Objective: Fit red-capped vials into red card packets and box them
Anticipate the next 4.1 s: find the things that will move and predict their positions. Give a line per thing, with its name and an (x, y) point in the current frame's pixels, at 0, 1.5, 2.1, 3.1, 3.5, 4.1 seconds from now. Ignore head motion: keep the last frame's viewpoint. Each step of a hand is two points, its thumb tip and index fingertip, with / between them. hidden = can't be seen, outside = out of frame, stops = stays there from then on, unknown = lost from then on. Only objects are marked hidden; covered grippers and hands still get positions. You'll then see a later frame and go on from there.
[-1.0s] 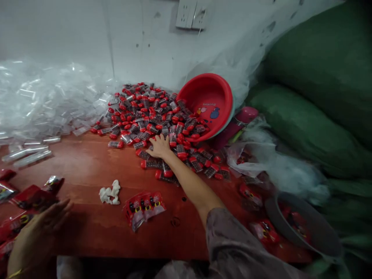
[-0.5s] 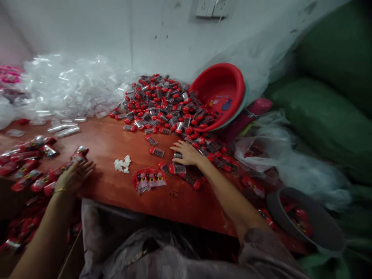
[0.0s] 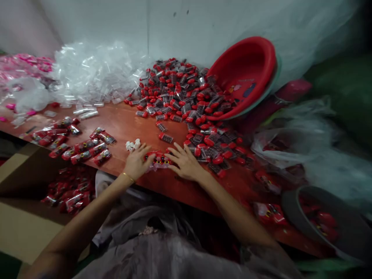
red packet with vial inside: (107, 138) (107, 138) (107, 138) (121, 148) (133, 152) (97, 142)
left hand: (151, 155)/(149, 148) (165, 162)/(167, 160) (159, 166)/(163, 159) (119, 142)/(126, 146) (135, 150)/(139, 153) (108, 142)/(104, 144)
right hand: (171, 164)/(168, 154) (173, 167)/(169, 162) (133, 137)/(137, 134) (127, 160)/(130, 151) (137, 165)/(140, 154) (166, 169)/(164, 165)

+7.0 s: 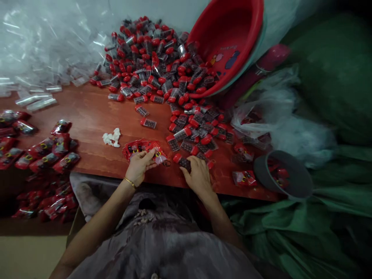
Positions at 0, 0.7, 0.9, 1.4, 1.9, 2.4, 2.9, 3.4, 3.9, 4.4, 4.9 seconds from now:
red card packet: (158, 156) (157, 158) (158, 157) (157, 158) (159, 159) (154, 155) (169, 158) (164, 155) (165, 156) (165, 152) (160, 155)
red-capped vial: (183, 162) (177, 173) (177, 177) (176, 174) (173, 175) (178, 169) (179, 155) (182, 171) (178, 170) (177, 163) (171, 162)
left hand: (158, 150)/(150, 156) (160, 150)/(154, 158) (159, 148)/(157, 156) (160, 149)/(159, 156) (162, 148)/(161, 158) (156, 144)/(156, 156) (173, 156)/(168, 161) (164, 149)/(162, 153) (170, 155)/(167, 156) (175, 159)/(172, 159) (171, 156)/(171, 160)
right hand: (183, 166)/(185, 159) (178, 179)/(177, 166) (178, 183)/(177, 170) (176, 180)/(176, 168) (172, 182)/(173, 171) (176, 174)/(178, 165) (176, 159)/(177, 155) (182, 178)/(183, 166) (176, 176)/(178, 165) (173, 168)/(176, 159) (171, 167)/(171, 163)

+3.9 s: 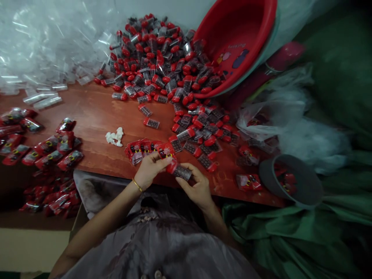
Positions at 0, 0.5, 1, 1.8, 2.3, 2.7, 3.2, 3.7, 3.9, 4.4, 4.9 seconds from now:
red card packet: (167, 157) (168, 153) (163, 156) (67, 150) stops
red-capped vial: (181, 171) (179, 165) (173, 163) hidden hidden hidden hidden hidden hidden hidden hidden
red card packet: hidden hidden hidden (155, 150) (157, 148) (163, 143) (157, 156) (156, 151) (160, 154) (161, 156) (162, 146)
red-capped vial: hidden hidden hidden (175, 150) (176, 150) (176, 149) (176, 149) (179, 152) (178, 170) (172, 169) (166, 159)
left hand: (173, 156)/(170, 157) (178, 161)/(175, 160) (174, 157)/(173, 161) (115, 143)/(118, 138) (157, 151)/(158, 148) (163, 150)/(160, 140) (159, 155)/(158, 154) (153, 145)/(153, 150) (157, 149)/(155, 152) (168, 158)/(164, 154) (166, 154)/(165, 158)
right hand: (178, 177)/(180, 166) (176, 169)/(179, 160) (173, 168)/(173, 164) (175, 154)/(175, 145) (174, 155)/(174, 148) (167, 147)/(165, 153) (164, 155)/(163, 161) (182, 156)/(178, 155) (183, 167)/(176, 169) (174, 166)/(169, 169) (173, 160)/(167, 161)

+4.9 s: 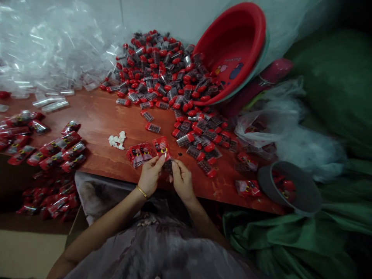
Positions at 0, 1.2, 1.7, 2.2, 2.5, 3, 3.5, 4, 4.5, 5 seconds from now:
red card packet: (163, 150) (149, 155) (115, 159) (80, 163) stops
red-capped vial: (167, 162) (152, 161) hidden hidden hidden hidden hidden hidden hidden hidden
red card packet: hidden hidden (146, 153) (148, 152) (150, 152) (150, 151) (159, 155) (155, 156) (161, 158) (160, 158)
red-capped vial: hidden (204, 169) (201, 164) (174, 154) (172, 158) (173, 157) (173, 156) (174, 155) (181, 164) (180, 175)
left hand: (167, 157)/(166, 161) (160, 157)/(166, 160) (83, 144)/(99, 144) (150, 154)/(151, 151) (151, 153)/(152, 147) (151, 148)/(154, 150) (163, 153)/(160, 149) (156, 153)/(151, 155) (159, 151)/(155, 157) (159, 153)/(158, 157)
right hand: (173, 163)/(167, 165) (159, 163)/(160, 167) (192, 163)/(198, 157) (175, 159)/(173, 152) (172, 162)/(168, 158) (168, 163)/(164, 161) (164, 154)/(162, 161) (170, 157)/(171, 150) (182, 167)/(188, 168) (183, 177)/(182, 173)

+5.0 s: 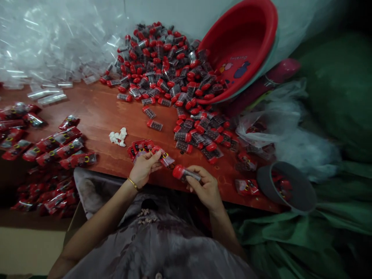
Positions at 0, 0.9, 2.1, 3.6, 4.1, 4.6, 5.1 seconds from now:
red card packet: (164, 157) (163, 154) (155, 153) (85, 162) stops
red-capped vial: (186, 174) (176, 165) (159, 160) hidden hidden hidden hidden
red card packet: hidden hidden hidden (163, 150) (157, 155) (159, 154) (160, 155)
red-capped vial: (184, 146) (184, 146) (184, 146) (184, 146) (180, 154) (177, 157) (179, 167)
left hand: (162, 151)/(160, 155) (172, 160)/(167, 156) (164, 160)/(164, 169) (165, 159)/(159, 144) (161, 153)/(155, 156) (160, 148)/(158, 153) (163, 150)/(159, 156)
right hand: (186, 176)/(185, 172) (177, 166)/(176, 165) (161, 164)/(162, 166) (166, 153)/(164, 159) (172, 154)/(177, 148) (177, 159)/(182, 154) (181, 172)/(184, 165)

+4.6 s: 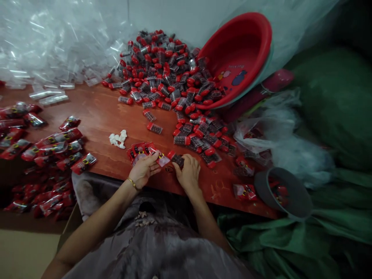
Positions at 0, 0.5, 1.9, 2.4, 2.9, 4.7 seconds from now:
red-capped vial: (176, 160) (179, 170) (166, 162) hidden hidden hidden
red-capped vial: hidden hidden (209, 160) (210, 159) (181, 155) (190, 154)
red card packet: hidden hidden hidden (150, 151) (152, 152) (166, 142)
left hand: (160, 151)/(158, 156) (163, 152)/(158, 158) (170, 162)/(168, 169) (54, 137)/(77, 137) (155, 153)/(154, 149) (164, 146)/(162, 141)
right hand: (176, 162)/(181, 157) (180, 175)/(183, 168) (167, 168)/(168, 168) (203, 162)/(209, 157) (188, 160)/(182, 156) (171, 145)/(171, 155)

